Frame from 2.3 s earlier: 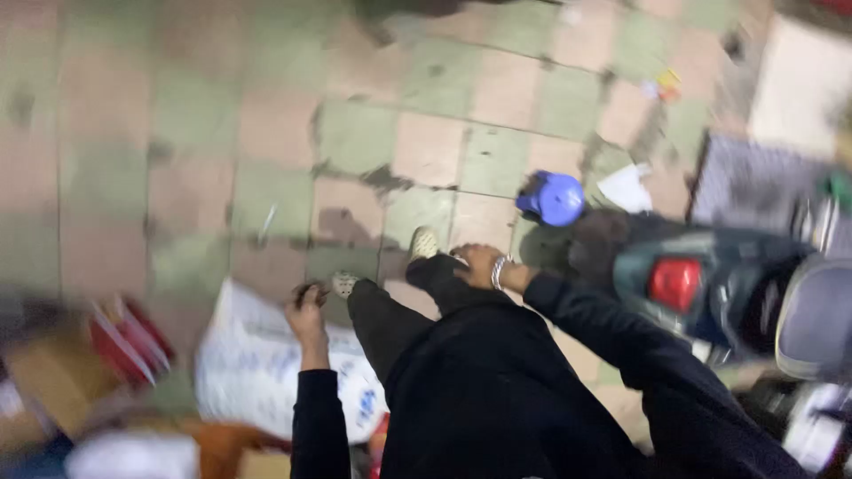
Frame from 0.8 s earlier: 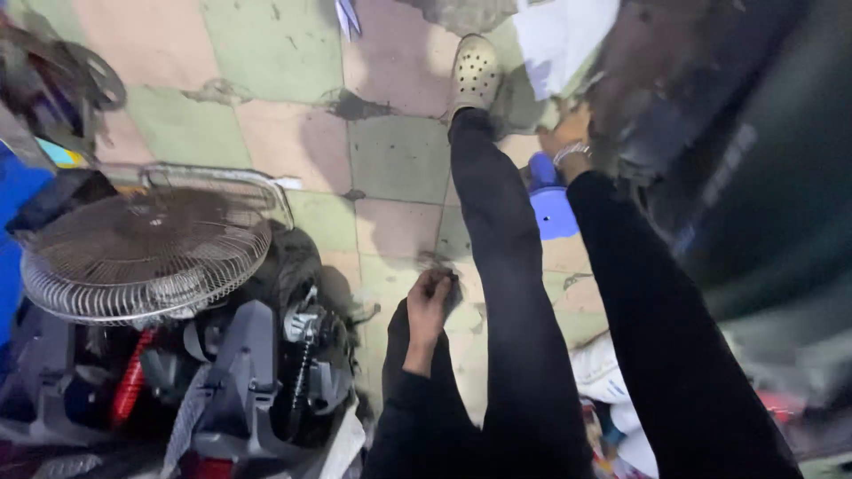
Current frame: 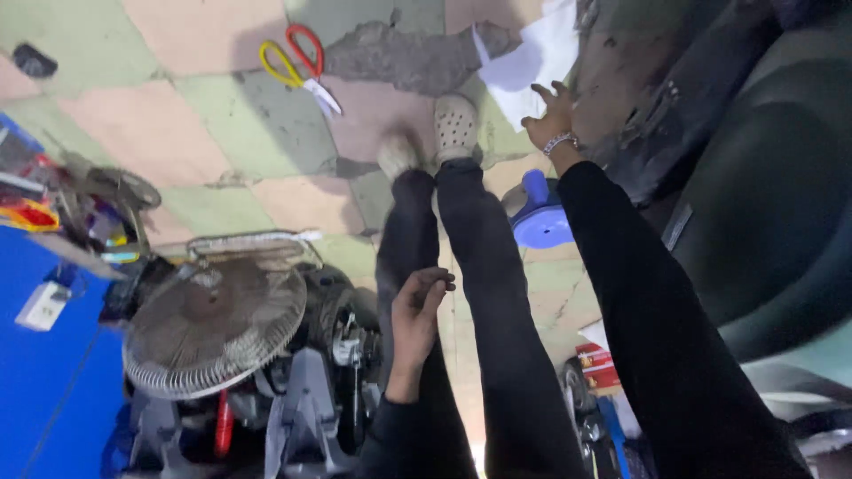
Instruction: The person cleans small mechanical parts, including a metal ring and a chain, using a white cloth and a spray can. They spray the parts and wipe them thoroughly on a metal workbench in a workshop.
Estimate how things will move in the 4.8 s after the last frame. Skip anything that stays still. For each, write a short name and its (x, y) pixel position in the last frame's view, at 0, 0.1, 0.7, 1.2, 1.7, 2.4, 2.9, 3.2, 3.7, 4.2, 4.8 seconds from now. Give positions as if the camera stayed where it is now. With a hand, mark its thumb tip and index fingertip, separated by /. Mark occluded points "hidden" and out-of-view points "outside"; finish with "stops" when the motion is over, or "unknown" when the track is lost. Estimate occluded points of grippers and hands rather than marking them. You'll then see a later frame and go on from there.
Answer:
white cloth: (530, 67) (530, 67) (493, 24) (122, 454) hidden hidden hidden hidden hidden hidden hidden
left hand: (441, 282)/(448, 277) (433, 266)/(440, 262) (397, 241)/(405, 236) outside/(43, 472) unknown
right hand: (525, 119)/(530, 86) (517, 105)/(525, 72) (485, 113)/(514, 69) outside unknown

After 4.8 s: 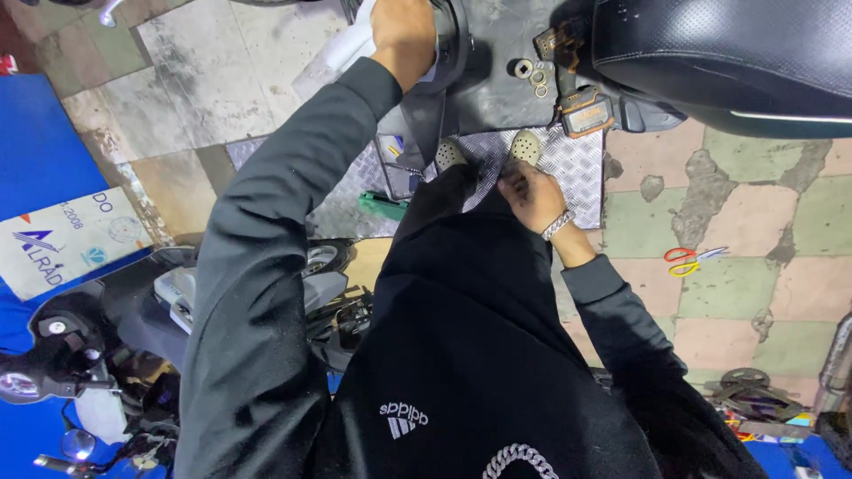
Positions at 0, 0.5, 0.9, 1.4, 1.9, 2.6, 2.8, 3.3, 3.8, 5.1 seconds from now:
white cloth: (354, 43) (340, 128) (318, 179) (162, 146) (120, 63) outside outside outside outside (267, 142)
green and orange spray can with red straw: hidden hidden hidden hidden hidden hidden hidden outside (4, 10) (308, 183)
left hand: (411, 34)/(425, 34) (320, 107)/(323, 132) (291, 161)/(295, 169) (139, 129)/(140, 126) (79, 49)/(87, 44) outside outside outside outside (261, 128)/(281, 120)
right hand: (501, 185)/(505, 173) (493, 192)/(504, 187) (425, 196)/(432, 187) (243, 160)/(251, 152) outside unknown

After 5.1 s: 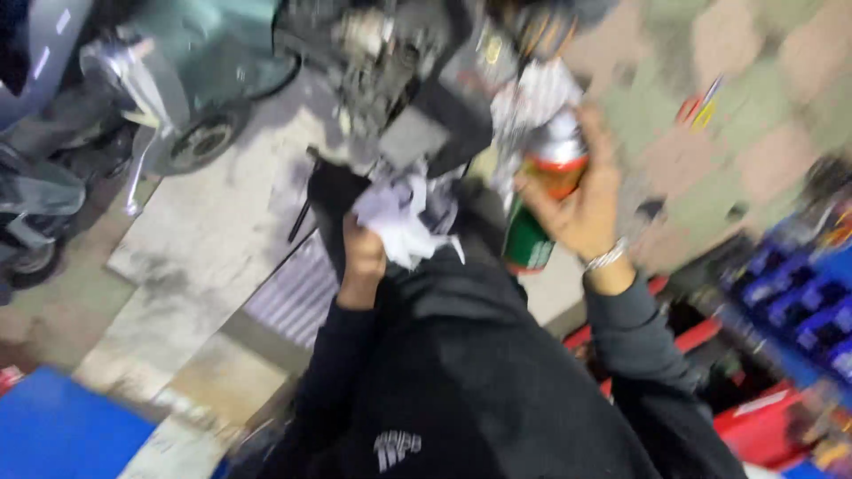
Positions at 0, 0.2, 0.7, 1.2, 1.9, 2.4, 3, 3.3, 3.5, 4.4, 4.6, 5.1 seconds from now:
white cloth: (403, 220) (426, 212) (409, 202) (418, 193) (411, 184) (410, 184) (416, 187) (437, 215) (448, 235) (378, 310) (401, 310) (418, 219)
green and orange spray can with red straw: (546, 186) (546, 167) (531, 108) (527, 74) (532, 67) (520, 68) (520, 67) (541, 89) (554, 124) (481, 302) (481, 294) (465, 218)
left hand: (395, 209)/(400, 192) (411, 209)/(408, 196) (403, 199)/(396, 192) (408, 189)/(402, 180) (401, 185)/(398, 179) (397, 195)/(396, 188) (412, 245)/(412, 238) (447, 263)/(448, 255) (458, 282)/(459, 274) (381, 311)/(388, 306) (398, 313)/(405, 307) (408, 211)/(408, 207)
right hand: (518, 180)/(586, 115) (512, 152)/(545, 87) (495, 101)/(507, 32) (487, 75)/(485, 5) (491, 77)/(474, 3) (484, 80)/(464, 12) (483, 78)/(461, 8) (508, 96)/(503, 24) (535, 140)/(526, 73) (487, 302)/(491, 267) (489, 295)/(490, 261) (471, 223)/(475, 199)

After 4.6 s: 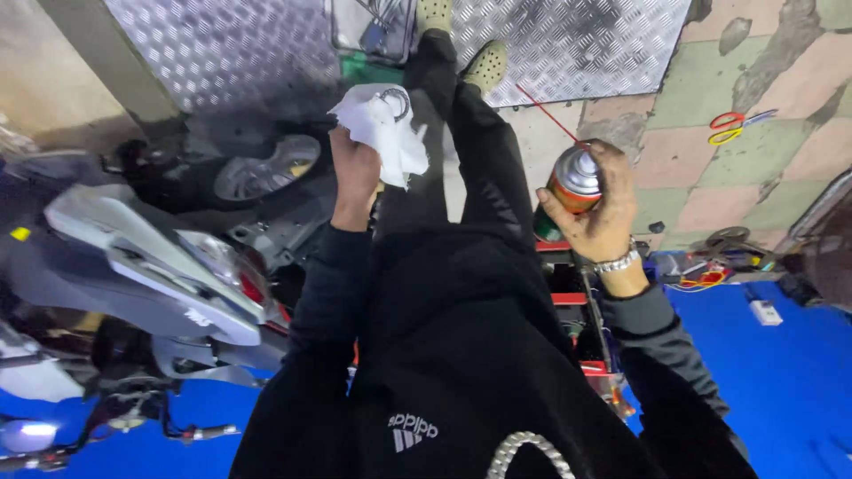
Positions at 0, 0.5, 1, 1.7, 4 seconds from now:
white cloth: (383, 129) (434, 18) outside outside outside
green and orange spray can with red straw: (568, 190) (531, 68) outside outside outside
left hand: (378, 129)/(390, 128) outside outside outside unknown
right hand: (543, 191)/(592, 150) (518, 76)/(550, 46) outside (524, 36)/(522, 22) outside

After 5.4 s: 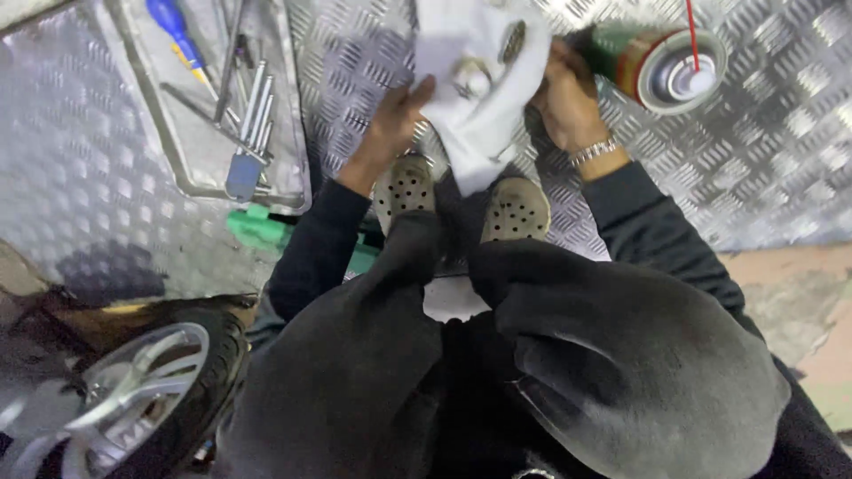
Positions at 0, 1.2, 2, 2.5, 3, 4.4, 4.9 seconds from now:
white cloth: (479, 87) (484, 120) (493, 125) (483, 118) stops
green and orange spray can with red straw: (652, 65) (662, 71) (656, 81) (656, 81) (648, 98) (558, 193) (562, 205)
larger metal bearing ring: (513, 41) (508, 72) (518, 62) (505, 108) stops
smaller metal bearing ring: (470, 77) hidden (495, 93) (490, 93) (479, 99) stops
left hand: (440, 86)/(421, 86) (508, 79)/(505, 71) (511, 42)/(522, 37) (466, 103)/(480, 106) (437, 124)/(418, 125) (424, 127)/(425, 122) (423, 128)/(423, 122)
right hand: (533, 61)/(525, 50) (616, 101)/(739, 86) (495, 158)/(508, 170) (544, 132)/(592, 118) (639, 106)/(781, 120) (527, 214)/(559, 162) (530, 225)/(561, 173)

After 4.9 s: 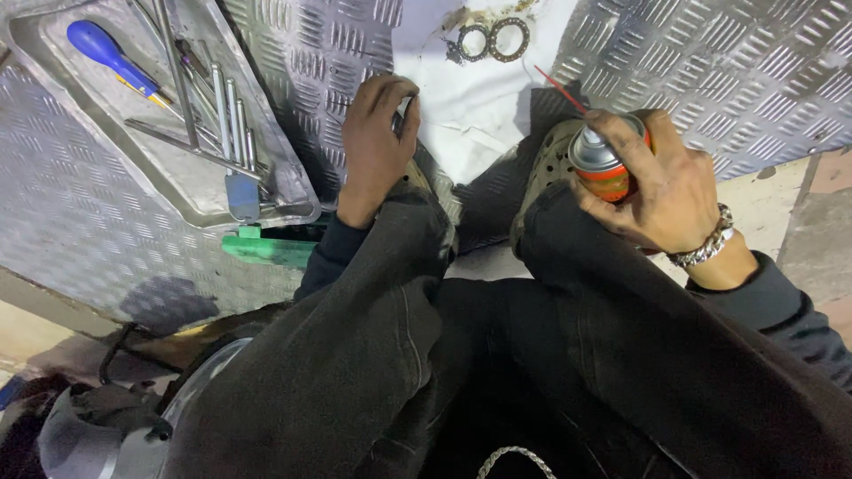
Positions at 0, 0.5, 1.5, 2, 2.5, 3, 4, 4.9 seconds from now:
white cloth: (475, 80) (475, 80) (475, 80) (475, 80) (501, 72) (519, 58) (492, 66) (492, 66)
green and orange spray can with red straw: (608, 157) (594, 158) (548, 139) (684, 114) (749, 79) (740, 83) stops
left hand: (415, 99)/(413, 92) (414, 100)/(413, 92) (414, 99)/(413, 91) (415, 93)/(403, 96) (461, 73)/(447, 45) (486, 57)/(491, 27) (434, 91)/(428, 77) (468, 54)/(454, 22)
right hand: (571, 185)/(601, 114) (564, 185)/(584, 117) (522, 171)/(531, 103) (627, 125)/(751, 53) (700, 95)/outside (636, 142)/(694, 132) (516, 125)/(517, 96) (517, 119)/(522, 94)

